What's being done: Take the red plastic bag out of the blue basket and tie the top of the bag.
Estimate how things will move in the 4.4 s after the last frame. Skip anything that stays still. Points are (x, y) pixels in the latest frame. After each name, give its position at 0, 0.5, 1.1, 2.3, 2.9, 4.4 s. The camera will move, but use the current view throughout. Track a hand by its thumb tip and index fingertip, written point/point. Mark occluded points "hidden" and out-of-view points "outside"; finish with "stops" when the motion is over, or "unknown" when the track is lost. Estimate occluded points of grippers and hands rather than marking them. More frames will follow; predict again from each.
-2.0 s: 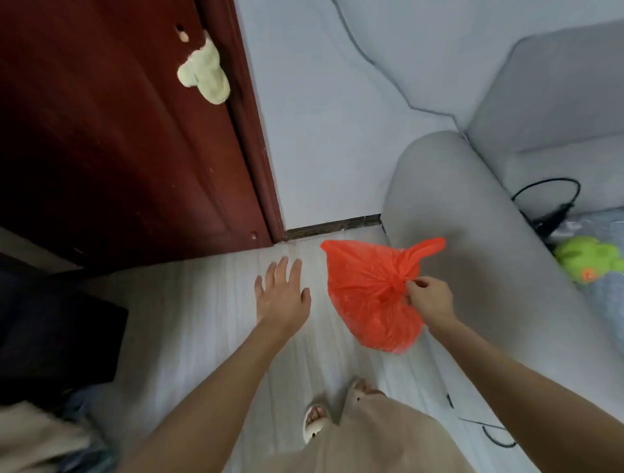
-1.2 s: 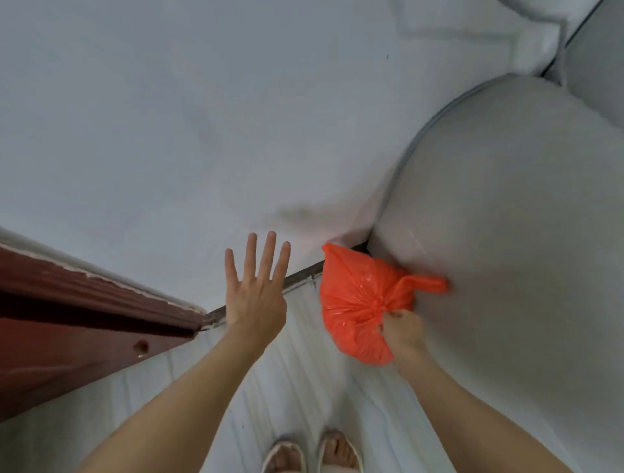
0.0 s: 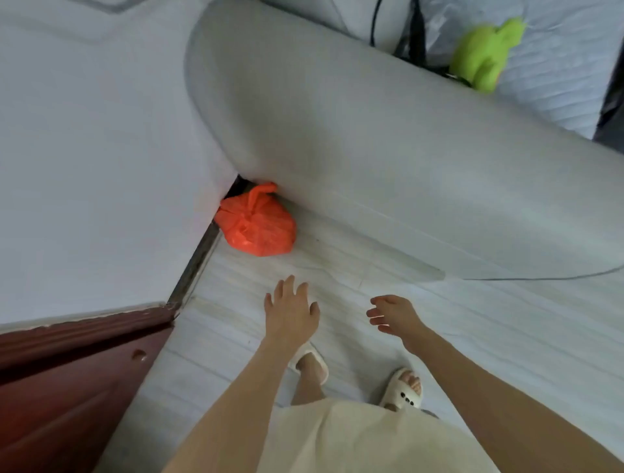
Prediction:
left hand: (315, 303)/(305, 280) outside outside outside outside outside
right hand: (377, 303)/(369, 305) outside outside outside outside outside

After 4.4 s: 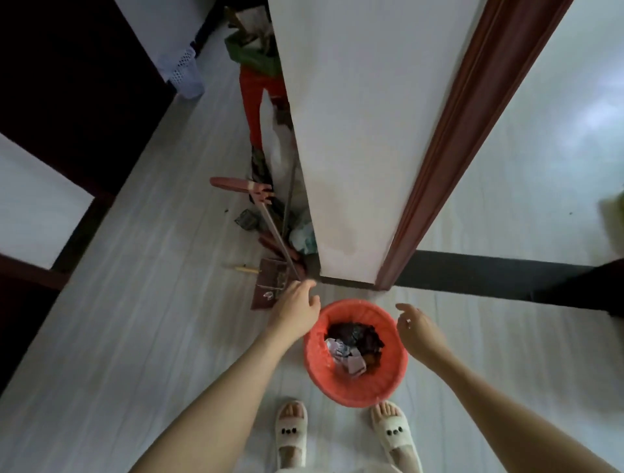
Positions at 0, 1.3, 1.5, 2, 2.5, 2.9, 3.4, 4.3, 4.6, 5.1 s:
red plastic bag: (356, 353) (353, 360) (350, 364) (348, 378) (345, 371) (342, 341) (336, 348) (329, 368) (333, 370) (354, 406)
left hand: (313, 294)/(312, 281) (346, 315)/(346, 312) (340, 321)/(338, 311) (315, 358)/(304, 343) (310, 354)/(302, 339) (310, 324)/(301, 313) (320, 320)/(322, 311) (301, 323)/(307, 325) (305, 313)/(313, 311) (349, 350)/(351, 347)
right hand: (403, 319)/(394, 309) (370, 320)/(371, 316) (381, 334)/(383, 321) (394, 385)/(405, 375) (385, 379)/(387, 384) (379, 345)/(379, 353) (379, 332)/(369, 327) (377, 342)/(365, 342) (375, 336)/(365, 337) (440, 372)/(434, 368)

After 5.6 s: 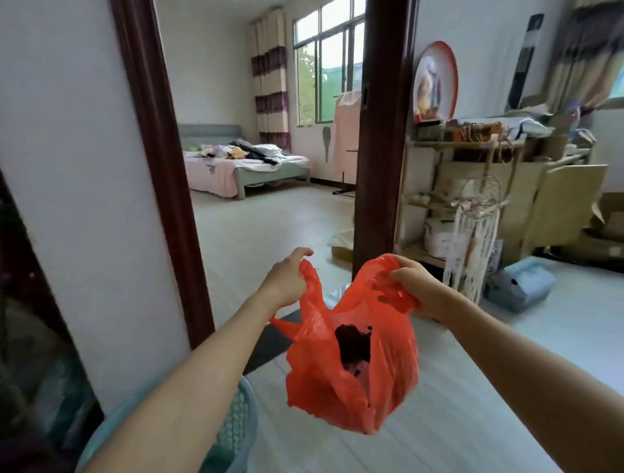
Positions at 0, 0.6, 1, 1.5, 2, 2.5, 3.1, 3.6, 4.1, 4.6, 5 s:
red plastic bag: (353, 359) (465, 456) outside (501, 472) (488, 456) (483, 459) (486, 471) (482, 469) (486, 467) outside outside
left hand: (298, 274)/(311, 250) (412, 328)/(415, 324) (404, 322)/(405, 318) (478, 421)/(428, 363) (461, 380)/(458, 388) (437, 402)/(432, 389) (433, 393)/(453, 406) (444, 412)/(457, 414) (445, 413)/(449, 417) (447, 408)/(459, 414) (444, 421)/(454, 418)
right hand: (389, 286)/(373, 267) (545, 361)/(540, 345) outside/(615, 377) (580, 470)/(612, 416) (517, 409)/(513, 408) (547, 420)/(535, 426) (535, 451)/(524, 450) (511, 437)/(516, 436) (535, 426)/(528, 432) (507, 441)/(506, 444) (509, 439)/(505, 449)

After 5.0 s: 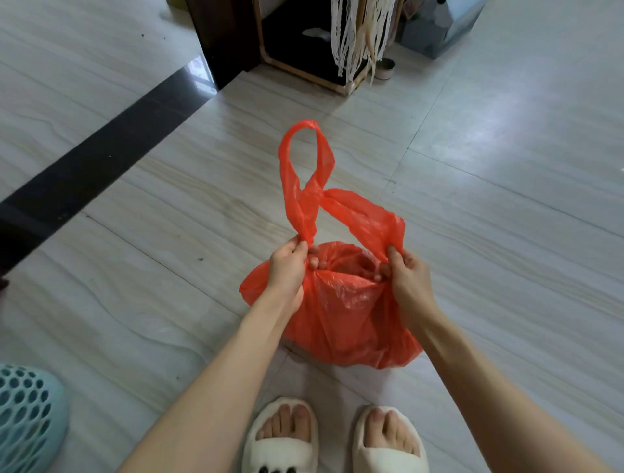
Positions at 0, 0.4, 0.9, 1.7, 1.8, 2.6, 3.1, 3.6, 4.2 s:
red plastic bag: (341, 309) (339, 306) (339, 318) (334, 302) (334, 304) (340, 302) (332, 287) (337, 294) (322, 293)
left hand: (305, 242)/(318, 235) (300, 238)/(298, 240) (348, 269)/(342, 270) (319, 262)/(323, 257) (320, 267)/(324, 258) (312, 239)/(331, 240) (269, 272)/(273, 273) (290, 245)/(295, 250) (315, 244)/(318, 245)
right hand: (388, 244)/(380, 263) (382, 253)/(379, 249) (354, 264)/(336, 260) (346, 270)/(343, 284) (354, 265)/(347, 276) (362, 250)/(354, 237) (402, 280)/(399, 263) (392, 261)/(385, 245) (379, 277)/(368, 260)

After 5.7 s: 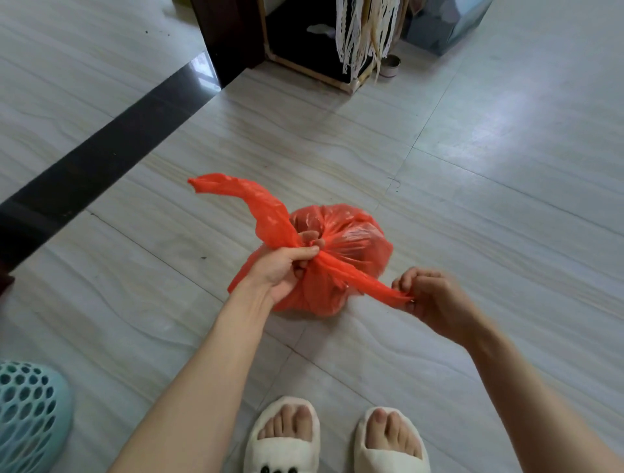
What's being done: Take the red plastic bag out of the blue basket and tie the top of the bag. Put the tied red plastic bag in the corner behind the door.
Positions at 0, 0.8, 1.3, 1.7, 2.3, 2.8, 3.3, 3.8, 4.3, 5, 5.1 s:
red plastic bag: (327, 258) (336, 315) (328, 313) (341, 290) (338, 290) (347, 291) (321, 302) (315, 268) hidden hidden hidden
left hand: (320, 251)/(319, 236) (321, 260)/(318, 241) (291, 257)/(288, 240) (312, 271)/(322, 251) (312, 284)/(335, 267) (335, 276)/(327, 285) (292, 289)/(290, 293) (288, 259)/(278, 263) outside unknown
right hand: (400, 286)/(406, 290) (364, 277)/(352, 280) (346, 271)/(337, 268) (369, 276)/(364, 278) (370, 289)/(356, 274) (397, 275)/(389, 259) (421, 296)/(411, 295) (381, 279)/(374, 283) unknown

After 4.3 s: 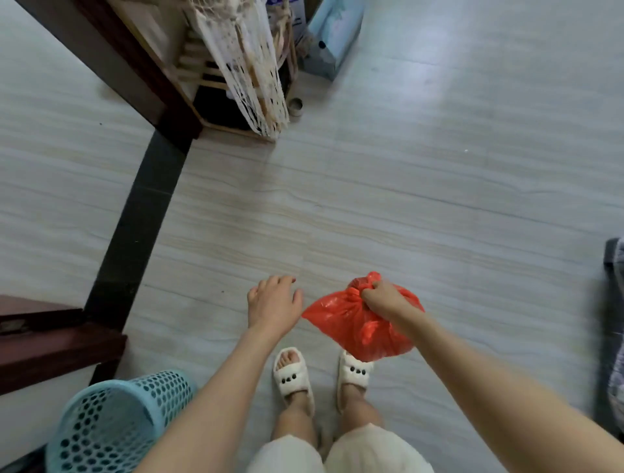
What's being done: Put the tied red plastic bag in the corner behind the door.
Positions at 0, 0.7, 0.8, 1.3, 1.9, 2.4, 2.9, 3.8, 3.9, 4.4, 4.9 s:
red plastic bag: (363, 320) outside outside outside outside outside outside outside outside outside outside
left hand: (296, 285)/(291, 272) outside outside outside outside outside outside outside outside outside outside
right hand: (368, 294)/(359, 300) outside outside outside outside outside outside outside outside outside outside

